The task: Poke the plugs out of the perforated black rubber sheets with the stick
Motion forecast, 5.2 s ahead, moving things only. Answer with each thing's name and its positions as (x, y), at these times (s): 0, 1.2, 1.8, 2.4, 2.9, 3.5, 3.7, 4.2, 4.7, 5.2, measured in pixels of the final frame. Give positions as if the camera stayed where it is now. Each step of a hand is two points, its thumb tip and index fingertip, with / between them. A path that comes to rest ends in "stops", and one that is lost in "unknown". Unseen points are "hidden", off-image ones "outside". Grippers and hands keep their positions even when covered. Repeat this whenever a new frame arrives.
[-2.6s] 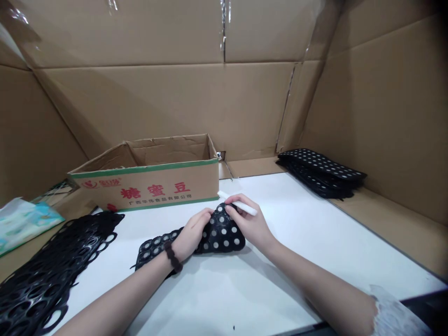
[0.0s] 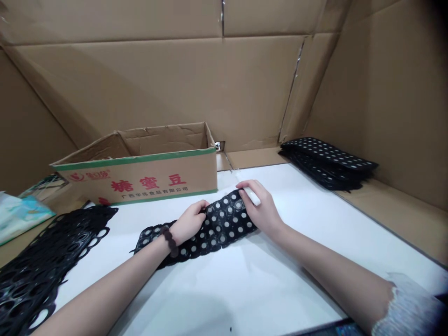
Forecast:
perforated black rubber sheet: (204, 234) (201, 240) stops
white poking stick: (251, 194) (241, 196) (247, 201) (245, 199) (244, 198) (247, 199) (247, 200) (244, 208) (245, 200) (245, 201)
left hand: (204, 218)/(214, 214) (217, 211)/(219, 216) (218, 213)/(220, 219) (218, 212)/(221, 217) (218, 211)/(221, 216) (218, 212)/(219, 218) (218, 211)/(218, 218) (217, 211)/(213, 220) (219, 213)/(213, 221) (225, 221)/(220, 221)
right hand: (244, 191)/(239, 190) (233, 197)/(229, 200) (235, 204)/(238, 218) (233, 200)/(239, 209) (237, 195)/(240, 203) (235, 199)/(236, 209) (233, 200)/(231, 209) (228, 208)/(230, 217) (229, 203)/(232, 211) (233, 208)/(238, 216)

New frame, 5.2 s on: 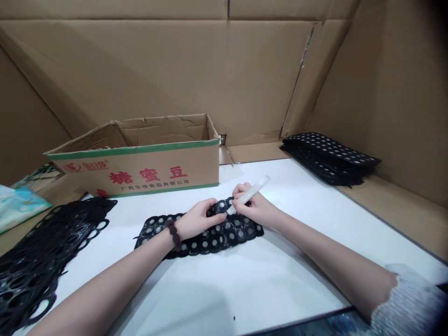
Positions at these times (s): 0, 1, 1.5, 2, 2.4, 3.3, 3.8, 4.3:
white poking stick: (249, 194) (240, 198) (253, 198) (255, 205) (255, 204) (255, 202) stops
left hand: (227, 215)/(222, 215) (224, 210)/(226, 211) (224, 203)/(228, 200) (230, 224)/(226, 219) (229, 220)/(224, 219) (226, 211)/(230, 205) (228, 223)/(224, 224) (229, 220)/(229, 222)
right hand: (236, 202)/(241, 209) (229, 202)/(231, 208) (241, 199)/(240, 211) (241, 209)/(249, 221) (242, 209)/(248, 220) (243, 210)/(250, 220) (243, 205)/(248, 214) (241, 207)/(250, 216)

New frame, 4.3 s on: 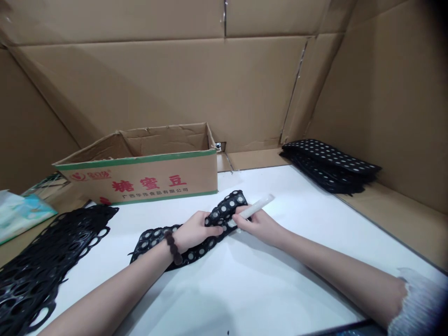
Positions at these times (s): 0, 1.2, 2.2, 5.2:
perforated black rubber sheet: (197, 242) (200, 232) (204, 229) (226, 215)
white poking stick: (251, 210) (260, 198) (259, 201) (245, 204)
left hand: (224, 230)/(224, 231) (226, 230)/(219, 207) (228, 208)/(229, 211) (227, 212)/(225, 215)
right hand: (236, 217)/(245, 225) (245, 198)/(247, 211) (242, 197)/(247, 209) (232, 205)/(236, 210)

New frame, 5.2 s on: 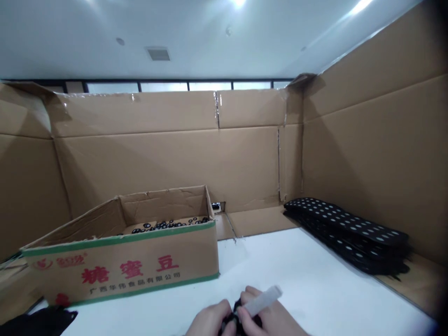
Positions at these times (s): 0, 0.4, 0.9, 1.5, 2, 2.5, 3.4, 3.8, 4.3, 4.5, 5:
perforated black rubber sheet: (232, 327) outside outside outside outside outside outside outside outside outside outside
white poking stick: (259, 302) (265, 288) (266, 288) (263, 288) (266, 286) (266, 310) (265, 283) (266, 293) (266, 318) (257, 313) (263, 286)
left hand: (234, 321)/(232, 327) (225, 298)/(232, 297) (240, 319)/(245, 303) (239, 320)/(243, 318) (237, 319)/(239, 318) (234, 317)/(236, 315) (236, 314)/(239, 296) (237, 332)/(240, 328) (235, 318)/(238, 319) (237, 317)/(241, 313) (239, 327)/(242, 300)
right hand: (241, 304)/(248, 315) (245, 285)/(251, 311) (248, 294)/(261, 313) (249, 283)/(262, 319) (248, 286)/(260, 316) (241, 303)/(253, 325) (246, 287)/(258, 311) (246, 297)/(261, 324) (241, 308)/(250, 327) (239, 304)/(245, 320) (245, 293)/(258, 317)

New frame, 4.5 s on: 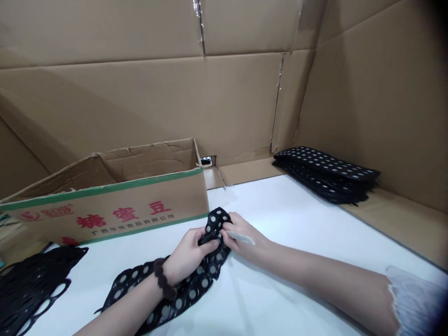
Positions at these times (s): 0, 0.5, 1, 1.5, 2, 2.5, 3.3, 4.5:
perforated black rubber sheet: (186, 280) (186, 274) (185, 273) (185, 272) (184, 268) (187, 273) (176, 269) (170, 274)
white poking stick: (239, 237) (246, 219) (247, 229) (240, 231) (247, 221) (251, 211) (245, 230) (248, 226)
left hand: (221, 241)/(226, 238) (223, 247)/(227, 230) (220, 247)/(220, 249) (219, 245)/(222, 244) (202, 223)/(197, 230) (205, 232)/(207, 236) (208, 236)/(204, 244) (208, 233)/(204, 233)
right hand: (224, 233)/(229, 242) (230, 225)/(239, 240) (229, 233)/(241, 244) (225, 230)/(231, 240) (234, 227)/(244, 237) (236, 211)/(239, 230) (227, 234)/(238, 246) (231, 228)/(240, 240)

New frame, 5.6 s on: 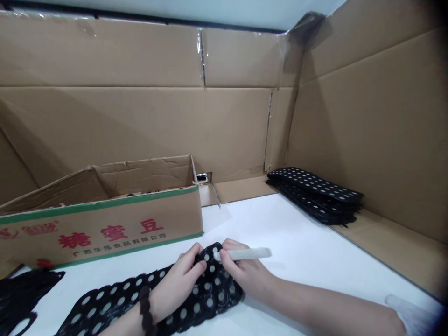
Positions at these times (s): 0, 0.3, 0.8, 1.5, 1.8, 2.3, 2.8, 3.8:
perforated black rubber sheet: (165, 299) (165, 299) (165, 297) (165, 296) (165, 293) (164, 293) (160, 295) (151, 307)
white poking stick: (243, 254) (242, 249) (240, 247) (244, 264) (241, 260) (239, 259) (228, 267) (245, 259)
left hand: (203, 259)/(207, 261) (199, 261)/(207, 261) (209, 255)/(210, 263) (210, 254)/(213, 266) (208, 257)/(212, 263) (208, 258)/(211, 266) (210, 257)/(210, 269) (212, 269)/(213, 266)
right hand: (222, 250)/(231, 264) (223, 248)/(233, 263) (222, 249)/(227, 256) (219, 257)/(228, 264) (217, 254)/(226, 263) (216, 256)/(224, 265) (213, 252)/(213, 257) (223, 259)/(231, 269)

